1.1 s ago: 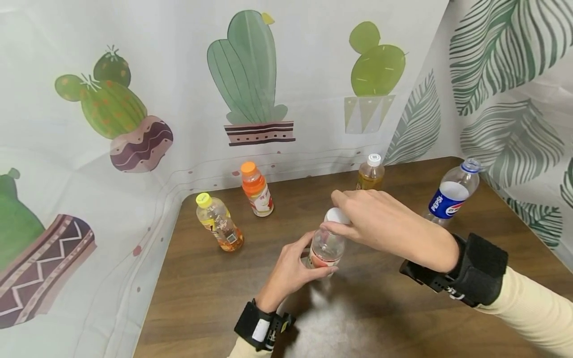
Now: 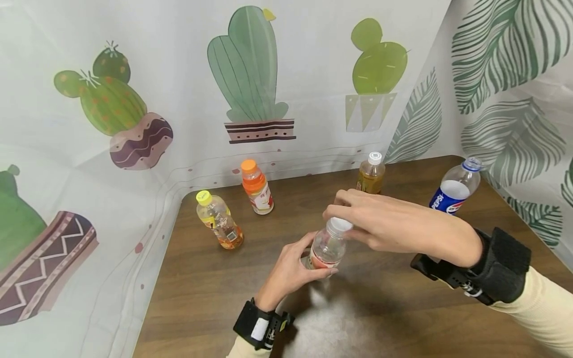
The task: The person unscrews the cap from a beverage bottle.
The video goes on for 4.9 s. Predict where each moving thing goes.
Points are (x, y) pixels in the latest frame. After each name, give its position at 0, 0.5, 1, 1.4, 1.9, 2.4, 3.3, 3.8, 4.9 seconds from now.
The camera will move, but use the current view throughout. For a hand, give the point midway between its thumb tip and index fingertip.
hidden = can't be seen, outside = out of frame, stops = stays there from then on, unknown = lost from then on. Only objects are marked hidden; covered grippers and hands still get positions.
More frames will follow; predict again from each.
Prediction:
clear bottle with peach label: (328, 250) (326, 247) (326, 247) (324, 245) (318, 242) stops
wide plain white cap: (339, 225) (338, 217) (338, 218) (345, 211) (386, 206) (400, 220) (400, 248) (401, 251) hidden
right hand: (330, 232) (332, 223) (330, 222) (336, 217) (374, 211) (387, 224) (392, 246) (392, 251) (333, 207)

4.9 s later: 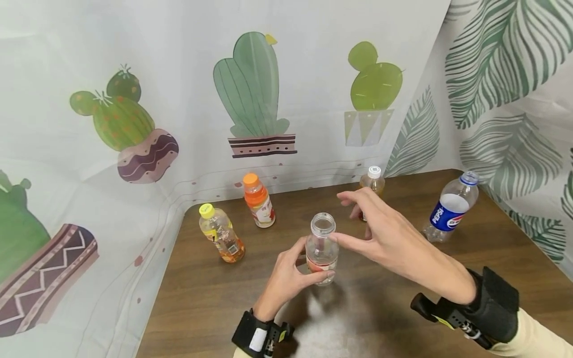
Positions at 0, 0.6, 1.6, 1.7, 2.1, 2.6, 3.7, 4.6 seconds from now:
clear bottle with peach label: (321, 251) (322, 255) (345, 235) (356, 230) (386, 220) (397, 219) (402, 224) (384, 229)
left hand: (323, 254) (326, 255) (315, 250) (313, 250) (309, 250) stops
right hand: (332, 217) (318, 228) (351, 208) (361, 204) (388, 195) (400, 195) (405, 199) (380, 160)

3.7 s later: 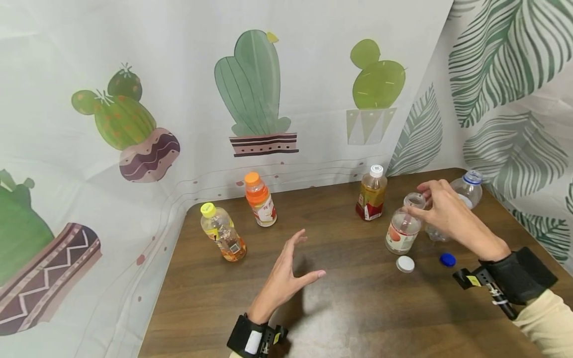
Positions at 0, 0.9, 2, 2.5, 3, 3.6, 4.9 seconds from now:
bottle with gold and red label: (372, 194) (372, 194) (352, 196) (320, 223) (311, 250) stops
small white cap with printed top: (377, 170) (377, 170) (367, 170) (342, 190) (329, 212) (318, 217) (313, 218)
right hand: (407, 198) (382, 159) (362, 171) (338, 193) (326, 215) (312, 221) (306, 224)

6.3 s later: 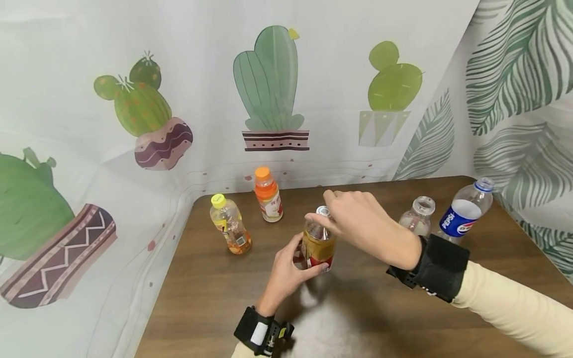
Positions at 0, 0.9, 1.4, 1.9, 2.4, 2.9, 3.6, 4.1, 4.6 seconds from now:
small white cap with printed top: (323, 212) (322, 218) stops
right hand: (317, 214) (317, 224) (317, 228) (317, 219) (316, 222) (318, 228) (305, 227) (319, 224) (318, 224)

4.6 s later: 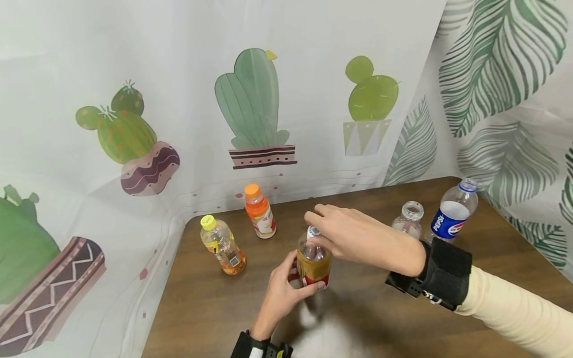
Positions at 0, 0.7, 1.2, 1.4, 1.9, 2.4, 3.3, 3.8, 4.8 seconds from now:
small white cap with printed top: (313, 232) (315, 236) (314, 229) (314, 230) (313, 233) (316, 236) (321, 238) (340, 229) (350, 260)
right hand: (308, 237) (310, 240) (311, 237) (311, 235) (310, 238) (311, 240) (317, 242) (331, 234) (344, 262)

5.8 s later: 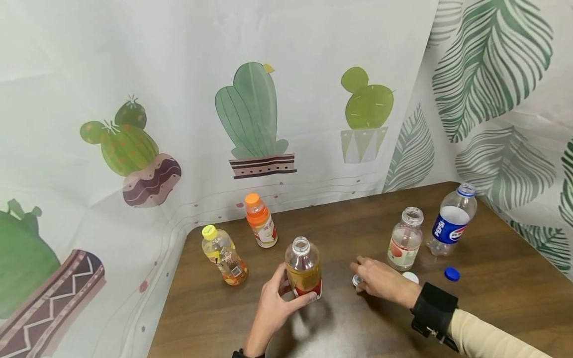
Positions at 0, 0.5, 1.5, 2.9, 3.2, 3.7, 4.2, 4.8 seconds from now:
bottle with gold and red label: (304, 270) (303, 269) (304, 269) (312, 269) (313, 269) (320, 259) (340, 244) (351, 239)
left hand: (304, 277) (303, 277) (305, 276) (312, 274) (314, 273) (306, 267) (299, 267) (297, 266)
right hand: (350, 281) (352, 284) (346, 268) (306, 251) (308, 247) (315, 238) (336, 223) (348, 220)

